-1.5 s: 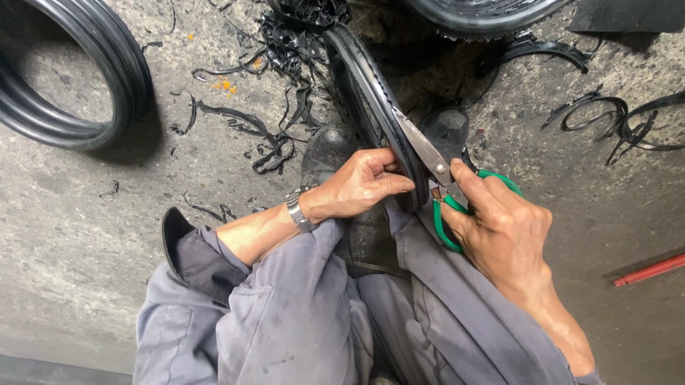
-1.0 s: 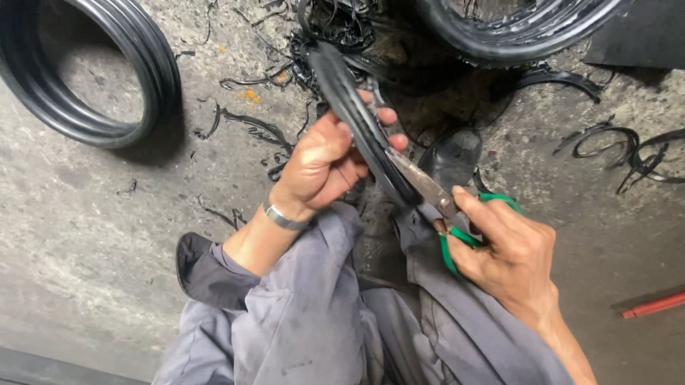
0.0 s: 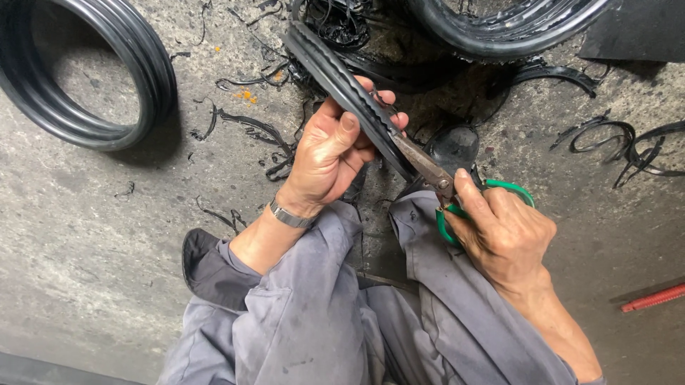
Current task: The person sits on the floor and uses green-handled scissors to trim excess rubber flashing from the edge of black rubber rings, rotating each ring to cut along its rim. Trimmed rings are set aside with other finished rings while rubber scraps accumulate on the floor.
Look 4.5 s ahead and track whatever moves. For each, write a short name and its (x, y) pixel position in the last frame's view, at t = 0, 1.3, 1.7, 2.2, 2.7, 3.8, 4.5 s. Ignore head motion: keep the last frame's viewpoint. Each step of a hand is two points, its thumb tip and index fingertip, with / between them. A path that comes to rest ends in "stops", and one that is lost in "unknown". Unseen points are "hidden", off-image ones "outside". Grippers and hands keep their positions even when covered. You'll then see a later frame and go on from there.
black rubber ring: (351, 102) (358, 104) (364, 106) (369, 111) (372, 117) (340, 101) (343, 105)
left hand: (348, 116)/(367, 83) (380, 137)/(394, 108) (393, 147)/(406, 118) (401, 162)/(415, 136) (408, 183)/(423, 163) (341, 122)/(360, 91) (346, 126)/(363, 96)

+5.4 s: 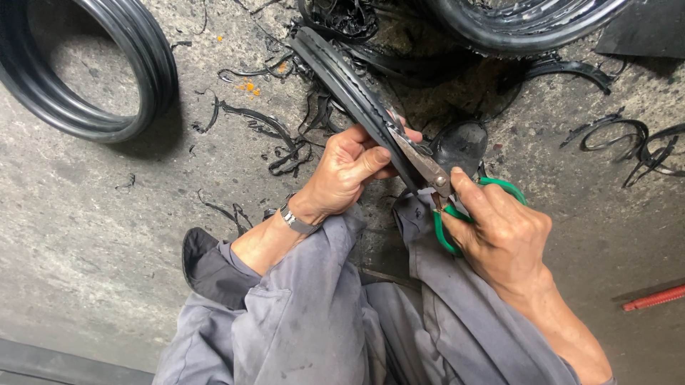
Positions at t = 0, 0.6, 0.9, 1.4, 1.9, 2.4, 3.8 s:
black rubber ring: (359, 105) (360, 108) (364, 112) (373, 121) (358, 117) (342, 89) (354, 94)
green-handled scissors: (443, 186) (442, 184) (442, 183) (440, 181) (475, 182) (453, 188) (445, 180)
left hand: (386, 150)/(400, 123) (396, 170)/(409, 153) (403, 179)/(417, 160) (413, 203)/(429, 187) (332, 120)/(359, 89) (322, 91)/(345, 61) (356, 117)/(373, 85)
right hand: (441, 217)/(454, 171) (438, 215)/(452, 172) (439, 213)/(452, 171) (435, 212)/(450, 170) (450, 202)/(479, 168) (450, 215)/(469, 173) (443, 208)/(455, 164)

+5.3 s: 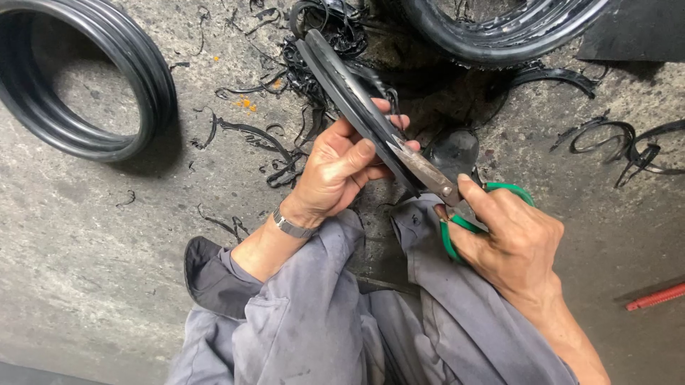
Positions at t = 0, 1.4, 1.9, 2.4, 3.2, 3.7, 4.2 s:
black rubber ring: (359, 109) (384, 124) (356, 102) (359, 100) (363, 112) (342, 108) (329, 116)
green-handled scissors: (451, 196) (447, 183) (455, 195) (451, 189) (489, 171) (475, 175) (463, 177)
left hand: (368, 142)/(383, 103) (407, 175)/(422, 143) (368, 135)/(383, 99) (377, 143)/(390, 106) (369, 169)/(390, 126) (327, 137)/(345, 135) (245, 156)/(285, 147)
right hand: (446, 217)/(463, 180) (442, 210)/(459, 168) (452, 221)/(470, 179) (447, 217)/(464, 173) (457, 193)/(488, 161) (451, 198)/(488, 162) (445, 201)/(474, 163)

